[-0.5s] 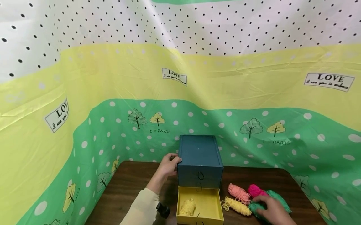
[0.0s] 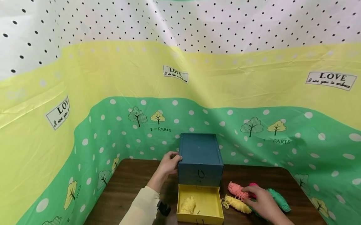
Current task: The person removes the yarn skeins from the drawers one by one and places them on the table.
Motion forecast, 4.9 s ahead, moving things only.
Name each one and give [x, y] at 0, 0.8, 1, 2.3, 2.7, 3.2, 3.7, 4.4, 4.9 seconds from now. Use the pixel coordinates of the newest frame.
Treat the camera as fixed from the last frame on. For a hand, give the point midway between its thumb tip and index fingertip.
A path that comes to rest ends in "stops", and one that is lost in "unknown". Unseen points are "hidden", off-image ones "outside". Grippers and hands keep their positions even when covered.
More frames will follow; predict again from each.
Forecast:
yellow yarn skein: [188, 205] [188, 205] [188, 205] [188, 205] [187, 205] [189, 206] [189, 207] [192, 206] [197, 202]
right hand: [248, 199] [220, 196] [215, 197] [195, 205] [193, 207] [195, 209] [196, 210] [199, 206] [206, 202]

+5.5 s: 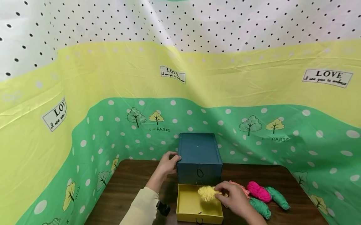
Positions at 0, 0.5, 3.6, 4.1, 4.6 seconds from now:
yellow yarn skein: [209, 194] [225, 190] hidden [280, 213] [280, 213]
right hand: [220, 195] [236, 192] unknown

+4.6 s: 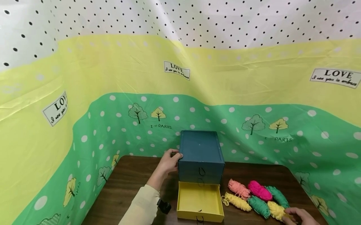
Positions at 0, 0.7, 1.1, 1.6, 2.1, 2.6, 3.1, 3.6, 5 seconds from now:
yellow drawer: [200, 202] [200, 202] [200, 202] [200, 202] [200, 202] [200, 202] [200, 202] [201, 202] [200, 194]
right hand: [290, 215] [264, 207] [247, 209] [233, 216] [226, 224] outside outside outside [205, 208]

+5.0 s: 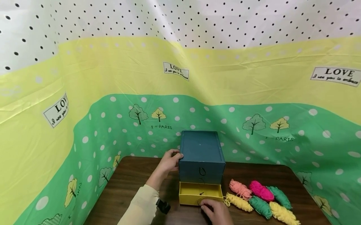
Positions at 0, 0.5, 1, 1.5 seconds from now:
right hand: [205, 208] [205, 202] [205, 196] [205, 194]

